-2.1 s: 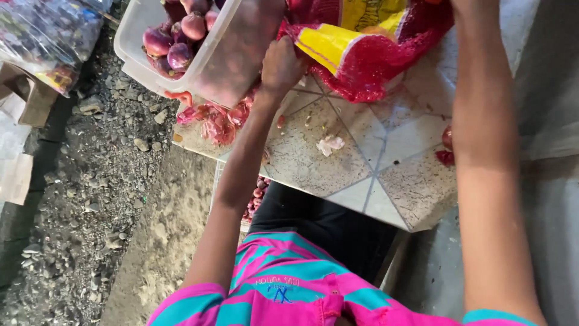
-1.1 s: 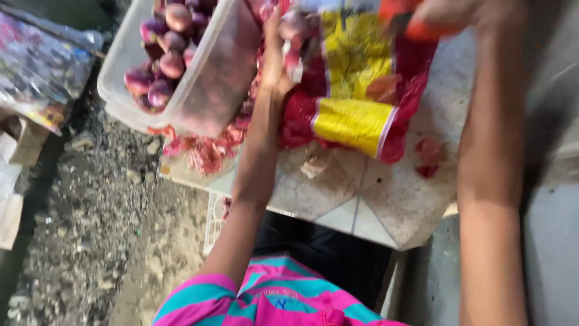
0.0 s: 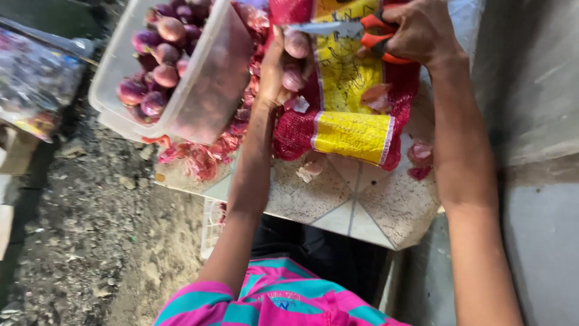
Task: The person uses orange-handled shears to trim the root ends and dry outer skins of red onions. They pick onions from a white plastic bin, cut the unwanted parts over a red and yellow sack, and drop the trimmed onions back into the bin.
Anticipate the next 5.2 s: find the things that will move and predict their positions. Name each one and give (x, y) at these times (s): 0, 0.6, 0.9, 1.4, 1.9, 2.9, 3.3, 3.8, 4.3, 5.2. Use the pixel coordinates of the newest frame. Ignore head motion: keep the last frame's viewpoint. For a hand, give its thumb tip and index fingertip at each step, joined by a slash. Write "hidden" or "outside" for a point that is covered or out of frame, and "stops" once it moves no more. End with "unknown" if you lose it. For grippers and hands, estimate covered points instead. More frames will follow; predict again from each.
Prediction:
orange-handled shears: (362, 34) (358, 30) (351, 38) (373, 21) (362, 40) (356, 47) (358, 48) (357, 46) (358, 47) (366, 44)
pale pink onion: (297, 43) (272, 53) (265, 56) (263, 33) (274, 43) (283, 49) stops
small purple-pink onion: (292, 79) (275, 86) (268, 90) (265, 69) hidden hidden hidden hidden hidden hidden
left hand: (276, 30)/(307, 45) (253, 43)/(279, 39) (243, 46)/(276, 50) (269, 37)/(268, 20) (292, 50)/(281, 28) (300, 54)/(289, 32) (302, 58)/(290, 34) (305, 54)/(290, 33) (305, 56)/(292, 34) (303, 53)/(286, 29)
right hand: (358, 49)/(381, 31) (349, 53)/(367, 20) (346, 57)/(364, 28) (352, 43)/(390, 20) (351, 61)/(384, 36) (356, 52)/(376, 36) (358, 52)/(376, 35) (355, 47)/(379, 35) (372, 38)/(385, 38) (383, 39)/(391, 32)

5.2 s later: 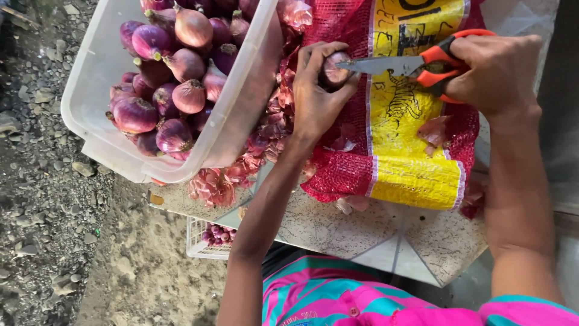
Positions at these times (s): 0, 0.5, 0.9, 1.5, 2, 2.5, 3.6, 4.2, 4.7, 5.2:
left hand: (356, 77)/(342, 47) (357, 74)/(335, 49) (359, 77)/(336, 50) (356, 76)/(348, 50) (357, 77)/(350, 51) (358, 78)/(351, 52) (356, 77)/(350, 50) (357, 76)/(349, 50) (360, 79)/(353, 52) (363, 80)/(339, 55)
right hand: (443, 64)/(455, 58) (411, 85)/(454, 56) (413, 77)/(443, 56) (425, 65)/(455, 57) (435, 54)/(456, 57) (426, 58)/(463, 63) (419, 65)/(458, 64) (430, 60)/(460, 64) (437, 62)/(464, 66) (420, 72)/(464, 67)

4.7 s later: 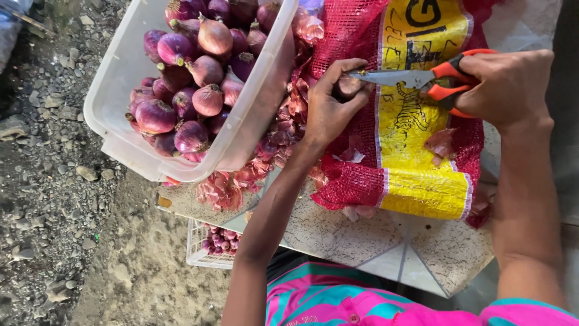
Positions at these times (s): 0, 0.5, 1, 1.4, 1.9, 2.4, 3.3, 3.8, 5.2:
orange-handled shears: (431, 80) (432, 81) (440, 77) (443, 76) (441, 77) (441, 74) (436, 76) (438, 72) (439, 64)
pale pink onion: (350, 83) (350, 82) (353, 72) (352, 71) (354, 77) (345, 70) (356, 75) (355, 75) (256, 33)
left hand: (370, 89)/(364, 63) (373, 90)/(350, 66) (364, 87)/(345, 63) (354, 82)/(355, 65) (344, 74)/(362, 65) (327, 65)/(352, 62) (339, 66)/(367, 64) (338, 66)/(368, 64) (260, 55)/(252, 78)
right hand: (443, 75)/(469, 79) (427, 84)/(470, 80) (436, 75)/(473, 74) (451, 65)/(474, 72) (442, 77)/(469, 69) (423, 91)/(472, 68) (421, 90)/(460, 67) (430, 71)/(457, 62) (440, 75)/(476, 73)

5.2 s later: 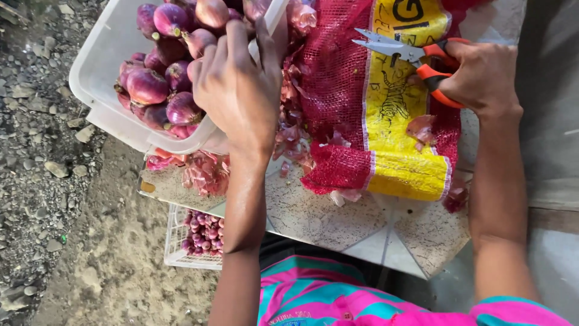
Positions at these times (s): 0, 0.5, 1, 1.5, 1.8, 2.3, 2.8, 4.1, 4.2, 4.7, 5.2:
orange-handled shears: (421, 58) (418, 57) (423, 59) (407, 65) (406, 64) (402, 69) (401, 72) stops
small purple-pink onion: hidden (319, 103) (315, 61) (331, 56) (332, 58) (332, 64) (324, 63) (324, 68) stops
left hand: (259, 21)/(251, 45) (307, 49)/(324, 76) (313, 62)/(308, 56) (325, 61)/(335, 46) (325, 63)/(335, 49) (315, 56)/(335, 43) (338, 69)/(332, 41) (342, 74)/(338, 61) (344, 74)/(339, 58) (348, 79)/(339, 48) (344, 77)/(340, 57)
right hand: (422, 69)/(453, 67) (429, 68)/(444, 61) (399, 85)/(435, 54) (390, 87)/(423, 62) (389, 85)/(434, 67) (399, 79)/(426, 70) (400, 75)/(425, 69) (404, 67)/(424, 68) (403, 67)/(422, 69) (385, 85)/(421, 69) (393, 77)/(427, 69)

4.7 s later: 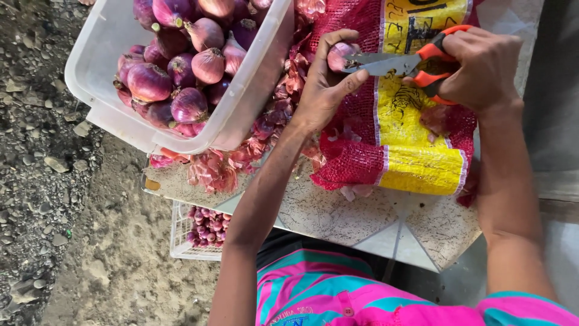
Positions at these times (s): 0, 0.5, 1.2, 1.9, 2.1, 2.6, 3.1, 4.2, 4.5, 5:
orange-handled shears: (417, 63) (417, 63) (425, 53) (429, 52) (427, 54) (426, 56) (427, 56) (431, 59) (430, 59) (425, 64)
small purple-pink onion: (342, 57) (340, 60) (342, 53) (344, 39) (346, 41) (348, 48) (346, 49) (351, 59) (350, 53) (351, 63)
left hand: (366, 72)/(356, 38) (361, 71)/(356, 48) (347, 63)/(342, 33) (345, 63)/(337, 18) (349, 64)/(342, 21) (359, 63)/(352, 31) (355, 61)/(351, 36) (361, 65)/(370, 40) (359, 72)/(362, 28) (367, 77)/(370, 43)
right hand: (400, 76)/(439, 58) (409, 67)/(445, 58) (402, 74)/(450, 55) (404, 72)/(459, 57) (404, 75)/(450, 54) (430, 50)/(458, 56) (414, 60)/(452, 49) (414, 64)/(461, 59) (409, 72)/(451, 54) (408, 83)/(450, 60)

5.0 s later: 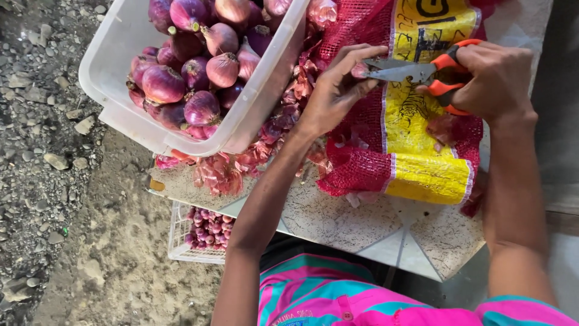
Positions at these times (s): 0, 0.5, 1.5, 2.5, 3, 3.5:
orange-handled shears: (432, 73) (430, 72) (432, 68) (437, 65) (438, 66) (442, 61)
left hand: (375, 84)/(379, 51) (382, 92)/(382, 55) (379, 82)/(379, 51) (373, 80)/(368, 39) (370, 75)/(373, 51) (369, 77)/(366, 45)
right hand: (414, 92)/(456, 70) (412, 88)/(452, 69) (413, 78)/(457, 67) (415, 80)/(467, 58) (455, 56)/(469, 68) (418, 77)/(473, 63)

